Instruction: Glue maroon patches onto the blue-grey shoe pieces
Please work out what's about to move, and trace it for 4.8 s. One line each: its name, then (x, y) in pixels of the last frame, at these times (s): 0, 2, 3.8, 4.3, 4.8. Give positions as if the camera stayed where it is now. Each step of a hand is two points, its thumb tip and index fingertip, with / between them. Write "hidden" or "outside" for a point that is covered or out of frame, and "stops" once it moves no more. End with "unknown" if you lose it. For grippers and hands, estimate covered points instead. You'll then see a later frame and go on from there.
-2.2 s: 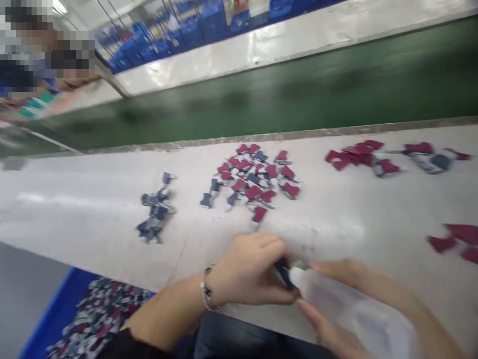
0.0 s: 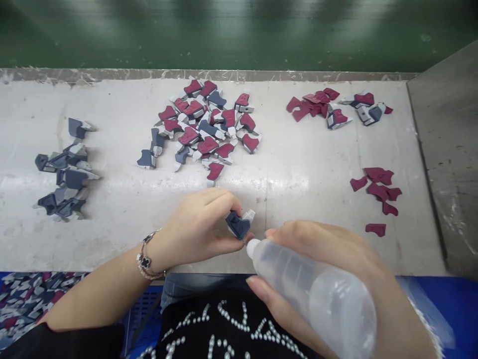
translucent glue bottle: (314, 292) hidden (270, 188) stops
blue-grey shoe piece: (239, 224) (231, 229) (241, 237) (257, 277) (247, 267)
maroon patch: (376, 229) hidden (335, 239) (338, 255) (341, 281)
left hand: (248, 231)/(237, 219) (250, 255)/(231, 224) (264, 249)/(240, 233) (283, 306)/(254, 262) unknown

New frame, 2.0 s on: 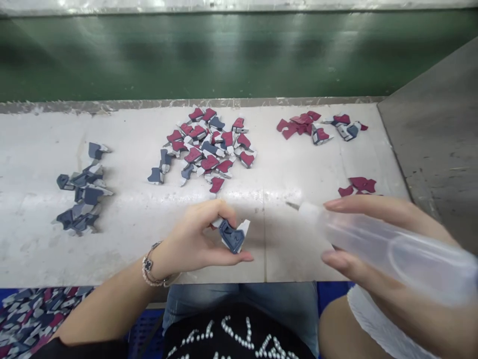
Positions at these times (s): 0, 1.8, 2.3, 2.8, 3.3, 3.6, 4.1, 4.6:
blue-grey shoe piece: (232, 235) (242, 244) (257, 280) (248, 271) (239, 263) (259, 245) (266, 262) (266, 272)
maroon patch: hidden (329, 246) (331, 261) (335, 285) (340, 325) (317, 336) (310, 303) (322, 321)
left hand: (250, 258)/(232, 230) (263, 255)/(241, 241) (281, 303)/(255, 267) unknown

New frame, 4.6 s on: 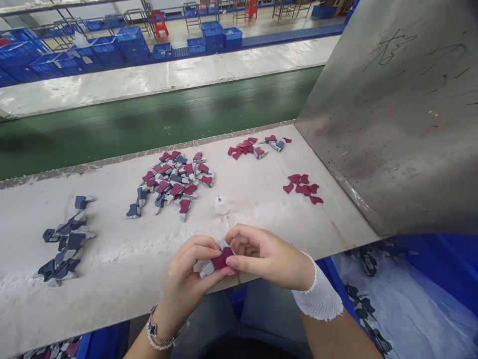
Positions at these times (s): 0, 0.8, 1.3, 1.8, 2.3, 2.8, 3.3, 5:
blue-grey shoe piece: (218, 259) (215, 272) (225, 271) (222, 279) (224, 280) (216, 270) (211, 291) hidden
maroon patch: (223, 259) (219, 276) (220, 283) (221, 292) (224, 295) (218, 277) hidden hidden
left hand: (229, 266)/(219, 259) (217, 284)/(210, 277) (221, 293)/(218, 285) (218, 296)/(212, 289) (218, 299)/(216, 295) (221, 281)/(216, 269) (229, 298)/(223, 292) (153, 208)/(141, 194)
right hand: (225, 261)/(225, 249) (227, 276)/(220, 258) (221, 271)/(227, 280) (228, 287)/(217, 281) (230, 289)/(225, 292) (223, 276)/(210, 269) (226, 292)/(203, 287) (233, 218)/(237, 192)

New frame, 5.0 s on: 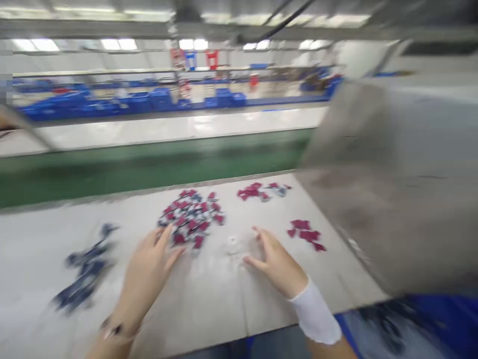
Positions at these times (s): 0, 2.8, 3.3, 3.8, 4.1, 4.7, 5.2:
translucent glue bottle: (233, 245) hidden hidden (256, 247) (261, 247) (258, 252) (261, 249)
blue-grey shoe piece: hidden (219, 266) (219, 266) (219, 266) (221, 270) (231, 280) (221, 270)

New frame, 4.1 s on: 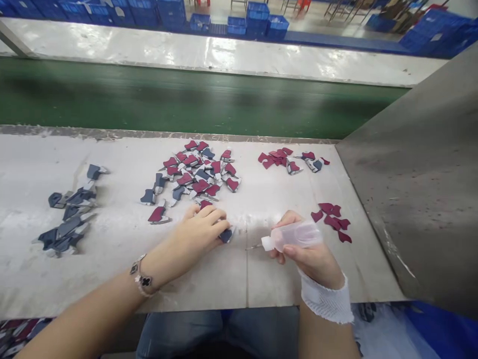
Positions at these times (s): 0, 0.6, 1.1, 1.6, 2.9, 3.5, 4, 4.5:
translucent glue bottle: (294, 236) (297, 250) (307, 249) (274, 270) (263, 279) (265, 280) (264, 284) (269, 292)
blue-grey shoe piece: (226, 235) (238, 253) (228, 241) (229, 258) (227, 257) (227, 257) (228, 257) (228, 254)
left hand: (220, 237)/(227, 230) (225, 240)/(235, 242) (224, 252)/(226, 231) (238, 273)/(229, 246) (233, 272)/(229, 247) (234, 271)/(227, 247) (227, 271)/(227, 246) (232, 267)/(225, 244)
right hand: (280, 248)/(279, 234) (281, 272)/(273, 237) (292, 269)/(282, 235) (238, 269)/(251, 254) (227, 275)/(240, 258) (236, 272)/(242, 255) (232, 277)/(241, 263) (235, 280)/(247, 271)

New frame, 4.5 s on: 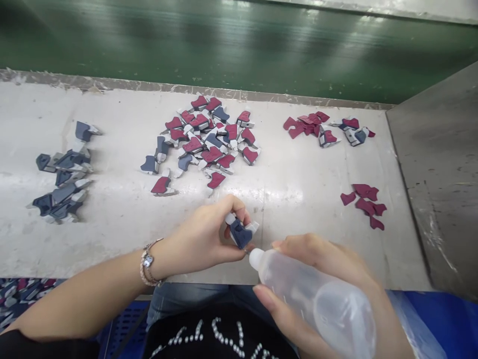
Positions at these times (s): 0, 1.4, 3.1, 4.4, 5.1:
translucent glue bottle: (315, 299) (323, 300) (370, 219) (261, 200) (261, 200)
blue-grey shoe piece: (240, 231) (240, 232) (233, 226) (258, 248) (264, 289)
left hand: (249, 250)/(241, 224) (251, 247)/(240, 223) (253, 259)/(233, 220) (265, 258)/(258, 245) (266, 286)/(262, 280)
right hand: (261, 274)/(280, 267) (264, 267)/(282, 272) (352, 221)/(345, 193) (329, 187)/(331, 184) (288, 315)/(286, 288)

